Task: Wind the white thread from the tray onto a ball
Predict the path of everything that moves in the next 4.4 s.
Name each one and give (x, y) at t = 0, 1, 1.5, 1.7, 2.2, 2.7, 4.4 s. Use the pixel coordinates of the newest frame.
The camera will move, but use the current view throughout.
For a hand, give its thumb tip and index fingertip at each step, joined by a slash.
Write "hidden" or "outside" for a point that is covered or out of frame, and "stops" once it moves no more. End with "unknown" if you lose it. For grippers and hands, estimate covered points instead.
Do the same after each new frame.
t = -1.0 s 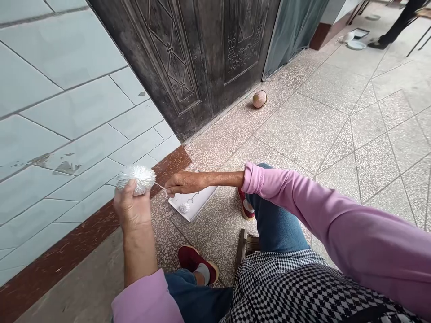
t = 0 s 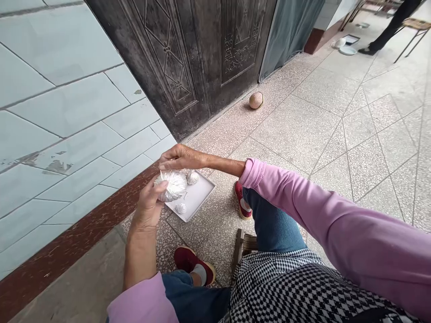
large white thread ball: (171, 186) (153, 192) (141, 196) (146, 203) (131, 196) (97, 201) (118, 190)
right hand: (156, 168)/(166, 171) (185, 147)/(184, 148) (145, 182)/(138, 178) (137, 184)/(137, 185) (146, 175)/(155, 178) (159, 173)/(166, 171) (134, 170)/(144, 173)

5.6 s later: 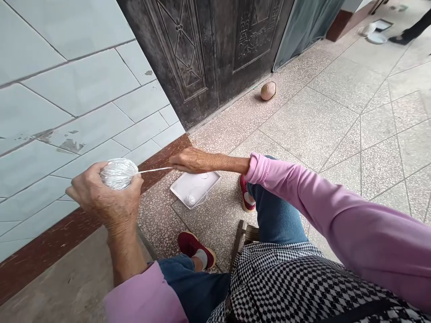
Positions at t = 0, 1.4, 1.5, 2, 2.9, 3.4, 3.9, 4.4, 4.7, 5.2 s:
large white thread ball: (119, 173) (124, 190) (136, 194) (134, 203) (180, 173) (150, 159) (165, 164) (168, 159) (155, 155) (156, 163)
left hand: (138, 178)/(107, 165) (137, 192)/(121, 188) (148, 197)/(136, 190) (119, 206)/(131, 181) (182, 170)/(177, 163) (154, 158)/(138, 155) (167, 161)/(159, 158) (165, 158)/(165, 151) (154, 154)/(148, 153) (167, 162)/(150, 158)
right hand: (170, 167)/(178, 170) (203, 121)/(208, 126) (215, 114)/(222, 116) unknown

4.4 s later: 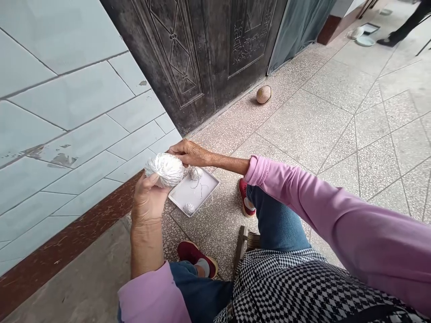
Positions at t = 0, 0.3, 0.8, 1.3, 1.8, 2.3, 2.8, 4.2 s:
large white thread ball: (165, 170) (152, 166) (153, 173) (181, 174) (145, 168) (140, 175) (175, 174) (152, 171)
left hand: (162, 170)/(161, 161) (151, 166)/(145, 164) (164, 172)/(147, 168) (174, 170)/(175, 163) (141, 171)/(141, 164) (155, 173)/(123, 171) (179, 176)/(165, 164) (146, 168)/(149, 165)
right hand: (167, 157)/(176, 161) (169, 169)/(175, 173) (163, 167)/(170, 171) (161, 157)/(178, 155) (157, 166)/(169, 167) (156, 182)/(166, 181) (161, 157)/(173, 157) (163, 165)/(171, 168)

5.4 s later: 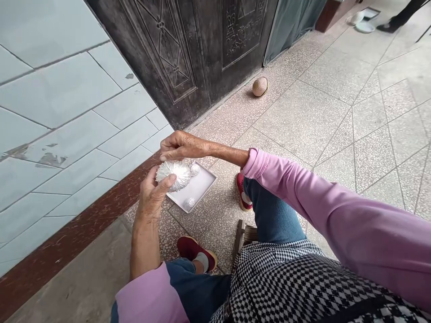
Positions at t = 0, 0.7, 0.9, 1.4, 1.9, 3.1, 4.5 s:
large white thread ball: hidden (146, 170) (150, 170) (132, 173) (163, 171) (135, 172) (164, 173)
right hand: (155, 159)/(170, 158) (158, 158)/(164, 162) (163, 161)/(168, 164) (158, 190)/(164, 196) (156, 155)/(168, 158) (164, 187)/(169, 192) (157, 156)/(164, 161)

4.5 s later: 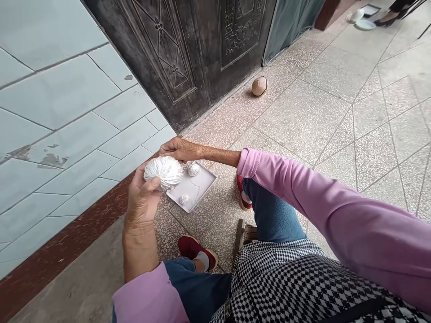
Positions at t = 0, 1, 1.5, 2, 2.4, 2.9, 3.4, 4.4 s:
large white thread ball: (164, 172) (153, 170) (165, 170) (139, 169) (141, 171) (162, 170) (166, 173) (159, 170)
left hand: (163, 175)/(156, 163) (160, 169)/(145, 166) (165, 174)/(155, 160) (143, 170)/(132, 167) (152, 169)/(126, 169) (165, 170)/(156, 162) (161, 174)/(162, 162) (165, 168)/(152, 166)
right hand: (157, 156)/(164, 161) (151, 154)/(158, 161) (153, 154)/(161, 155) (159, 170)/(164, 171) (150, 176)/(159, 181) (153, 158)/(166, 159) unknown

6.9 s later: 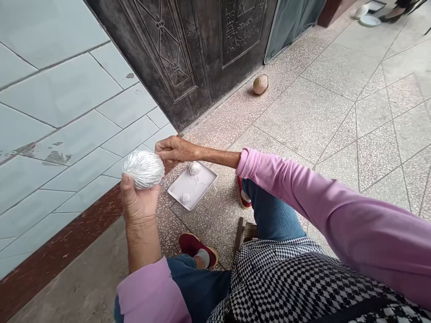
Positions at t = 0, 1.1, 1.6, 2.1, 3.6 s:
large white thread ball: (143, 169) (155, 165) (158, 168) (146, 167) (134, 169)
left hand: (126, 171)/(136, 161) (150, 165)/(141, 153) (152, 166)/(151, 162) (147, 167)/(138, 167) (132, 170)/(128, 167)
right hand: (151, 156)/(161, 159) (176, 162)/(171, 166) unknown

